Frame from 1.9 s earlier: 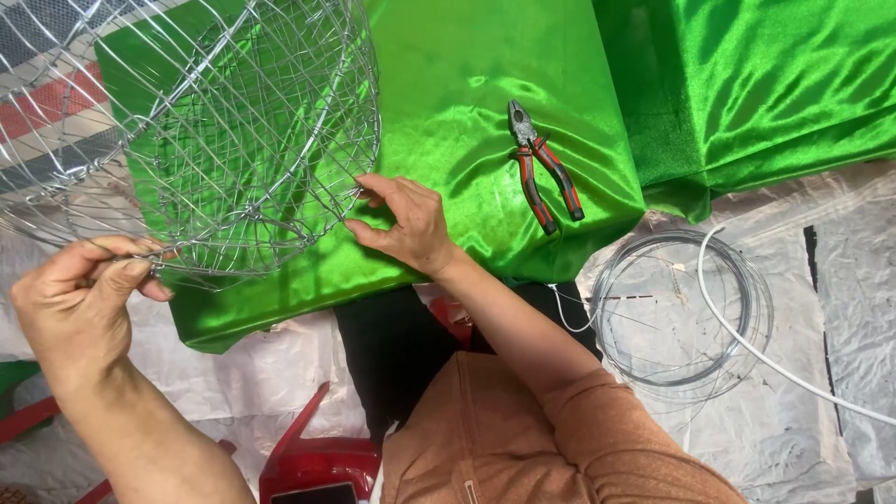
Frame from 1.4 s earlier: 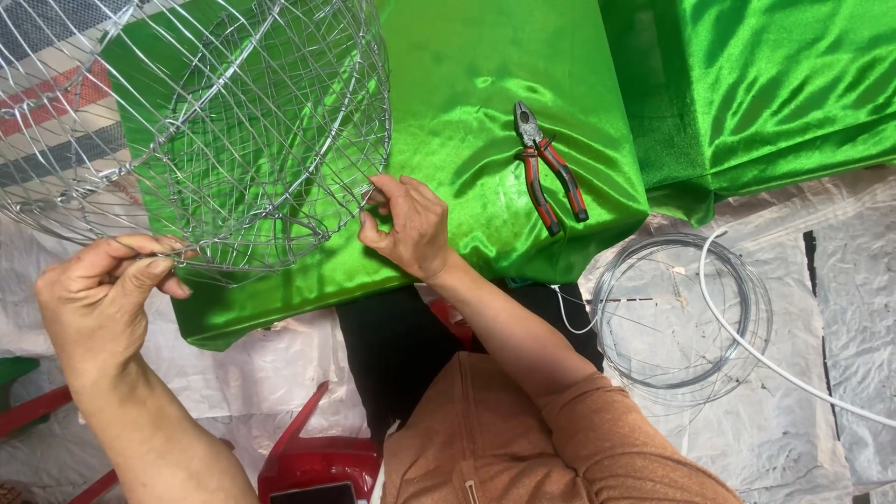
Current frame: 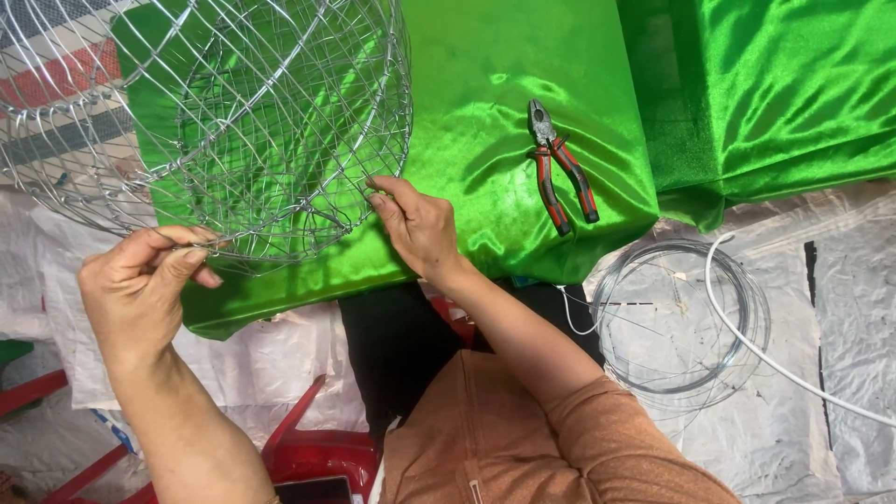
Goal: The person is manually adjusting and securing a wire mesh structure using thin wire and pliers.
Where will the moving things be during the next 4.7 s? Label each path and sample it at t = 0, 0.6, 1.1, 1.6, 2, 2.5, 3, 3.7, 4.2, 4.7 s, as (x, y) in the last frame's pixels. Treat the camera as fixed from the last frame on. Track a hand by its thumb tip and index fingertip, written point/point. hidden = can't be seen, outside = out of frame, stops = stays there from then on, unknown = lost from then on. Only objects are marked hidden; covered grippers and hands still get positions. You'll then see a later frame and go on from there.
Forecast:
round wire mesh basket: (217, 109) (211, 109) (209, 114) (208, 117) (200, 128) (239, 141) stops
thin wire strand: hidden hidden hidden hidden hidden hidden hidden (528, 326) (514, 374) (455, 369)
left hand: (203, 245)/(200, 240) (201, 242)/(198, 236) (200, 232)/(195, 227) (204, 229)/(200, 227) (220, 235)/(215, 221) (288, 272)/(257, 247) (337, 314)/(292, 309) (487, 340)/(470, 299) (504, 373)/(506, 374) (468, 371)/(469, 369)
right hand: (375, 203)/(373, 181) (380, 213)/(390, 187) (361, 224)/(389, 185) (366, 220)/(378, 185) (371, 218)/(385, 187) (401, 275)/(411, 208) (543, 400)/(528, 403) (568, 344)/(558, 343) (595, 388)/(577, 403) (570, 296)/(559, 262)

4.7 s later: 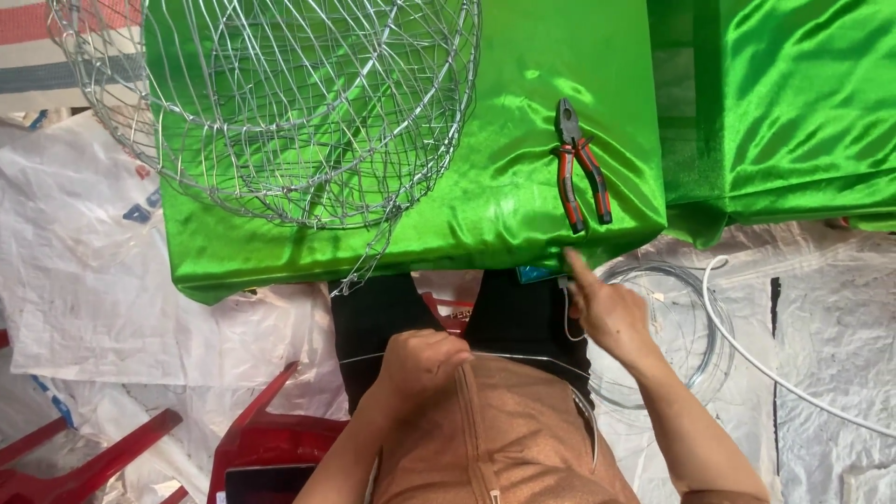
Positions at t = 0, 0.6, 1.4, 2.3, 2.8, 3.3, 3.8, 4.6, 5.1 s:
round wire mesh basket: (277, 81) (277, 81) (277, 81) (277, 81) (281, 100) (279, 101) (282, 101) (276, 86) (276, 86)
thin wire strand: (455, 353) (466, 338) (473, 389) (457, 302) (451, 274) (458, 273) (447, 275) (412, 292) (359, 313)
left hand: (470, 355)/(467, 355) (479, 341)/(471, 341) (417, 389)/(386, 398) (345, 297)/(331, 279) (313, 253)/(315, 239) (318, 252)/(323, 231) (347, 252)/(344, 249) (372, 290)/(313, 259) (257, 349)/(246, 344)
right hand: (571, 294)/(562, 260) (526, 336)/(511, 323) (545, 390)/(521, 392) (501, 310)/(490, 300) (496, 282)/(486, 277) (498, 280)/(489, 275) (495, 283)/(486, 278) (442, 291)/(427, 288) (444, 304)/(435, 300)

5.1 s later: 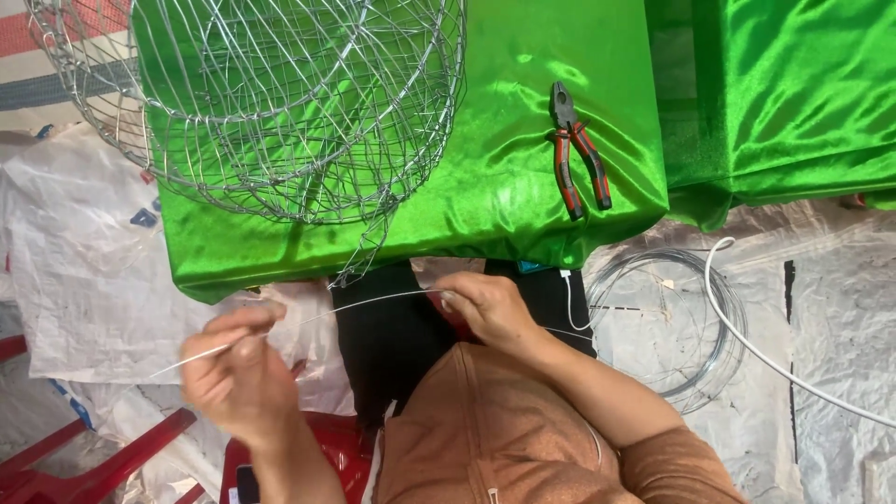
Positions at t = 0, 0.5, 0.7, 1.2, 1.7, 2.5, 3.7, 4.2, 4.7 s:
red and black pliers: (573, 141) (573, 141) (573, 141) (573, 141) (573, 141) (569, 140) (416, 372) (448, 351) (443, 348)
thin wire strand: (357, 304) (388, 350) (396, 358) (361, 379) (328, 369) (296, 349) (320, 337) (315, 317) (333, 317)
left hand: (253, 341)/(243, 337) (273, 347)/(263, 336) (284, 334)/(281, 322) (427, 353)/(430, 338) (409, 367)/(414, 350) (288, 341)/(281, 338) (327, 326)/(326, 322) (367, 304)/(367, 287) (383, 319)/(378, 310)
right hand: (444, 294)/(435, 290) (449, 352)/(442, 350) (452, 374)/(445, 370) (443, 350)/(431, 343) (435, 382)/(426, 382) (563, 166)/(580, 164) (425, 432)/(391, 381) (450, 396)/(438, 385) (439, 396)/(438, 390)

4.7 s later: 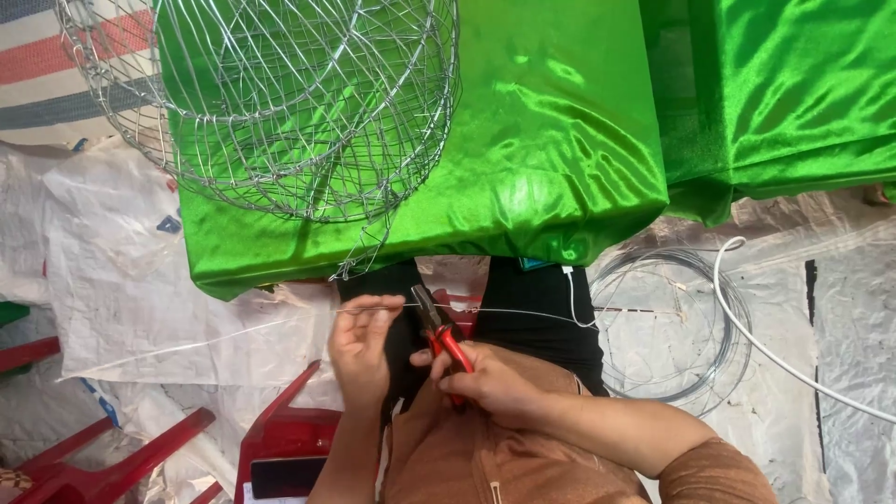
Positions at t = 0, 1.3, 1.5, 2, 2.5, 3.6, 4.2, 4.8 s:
red and black pliers: (442, 340) (434, 352) (433, 352) (514, 333) (519, 182) (531, 150) stops
thin wire strand: (336, 309) (369, 360) (366, 359) (247, 343) (263, 371) (512, 271) (545, 254) (549, 215)
left hand: (384, 312)/(379, 303) (383, 355)/(398, 363) (379, 362)/(395, 366) (335, 369)/(358, 376) (273, 371)/(279, 356) (474, 387)/(476, 396) (484, 321)/(497, 326) (346, 278)/(314, 261)
right hand: (440, 388)/(438, 382) (436, 373)/(428, 380) (430, 377)/(423, 382) (509, 361)/(504, 325) (511, 217)/(537, 178) (512, 248)/(499, 246) (553, 247)/(536, 248) (537, 211)/(522, 195)

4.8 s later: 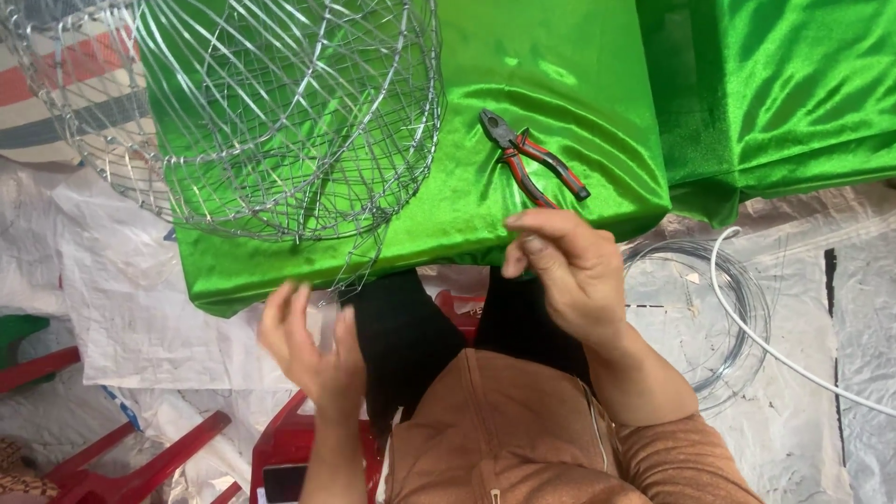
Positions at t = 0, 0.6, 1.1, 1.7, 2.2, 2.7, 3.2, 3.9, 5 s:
round wire mesh basket: (235, 91) (237, 108) (239, 107) (235, 102) (236, 102) (240, 102) (244, 103) stops
thin wire strand: (539, 241) (418, 295) (415, 292) (398, 289) (392, 287) (386, 292) (386, 288) (382, 296) (366, 279)
left hand: (338, 304)/(305, 287) (314, 274)/(320, 261) (311, 273)/(308, 247) (314, 269)/(322, 253) (352, 281)/(333, 255) (344, 265)/(334, 263) (342, 265)/(334, 262) (341, 266)/(333, 252) (351, 276)/(339, 269)
right hand: (527, 236)/(510, 221) (413, 296)/(395, 292) (386, 282)/(369, 274) (380, 285)/(372, 283) (391, 284)/(382, 274) (389, 292)/(381, 286) (381, 284)/(372, 281) (386, 297)/(378, 292) (358, 271)/(359, 286)

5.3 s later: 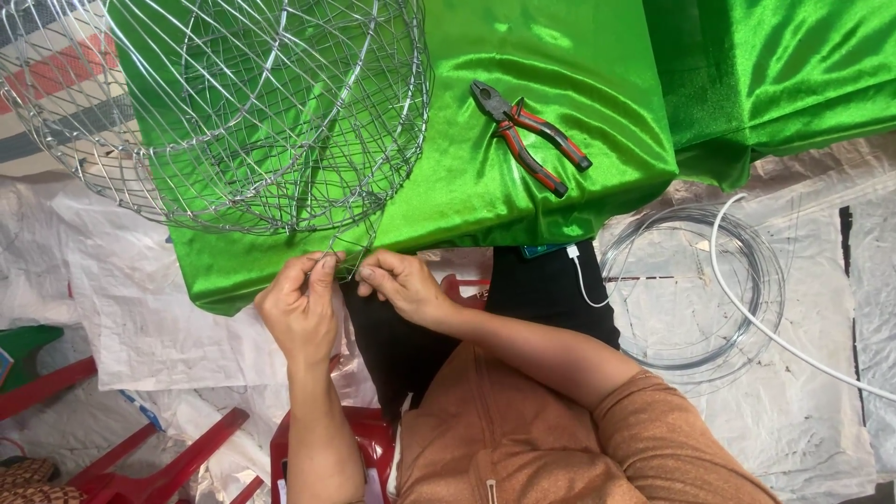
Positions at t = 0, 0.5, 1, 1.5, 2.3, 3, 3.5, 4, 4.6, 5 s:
round wire mesh basket: (218, 87) (222, 82) (214, 83) (235, 96) (251, 95) (253, 94) (248, 96) stops
thin wire strand: (361, 272) (363, 271) (390, 270) (409, 267) (434, 215) (352, 198) (362, 131) (377, 155) (378, 164) (391, 192)
left hand: (329, 253)/(335, 262) (328, 252)/(334, 261) (333, 261)/(316, 244) (331, 256)/(316, 237) (334, 261)/(332, 244) (337, 260)/(332, 267) (328, 269)/(331, 265) (329, 252)/(328, 247) (331, 250)/(324, 243) (326, 251)/(319, 246)
right hand: (361, 267)/(356, 278) (368, 269)/(356, 264) (402, 274)/(392, 276) (451, 258)/(435, 260) (362, 255)/(363, 252) (321, 254)/(332, 241) (289, 273)/(315, 269) (284, 262)/(311, 264) (281, 249)/(311, 259) (289, 267)/(309, 269)

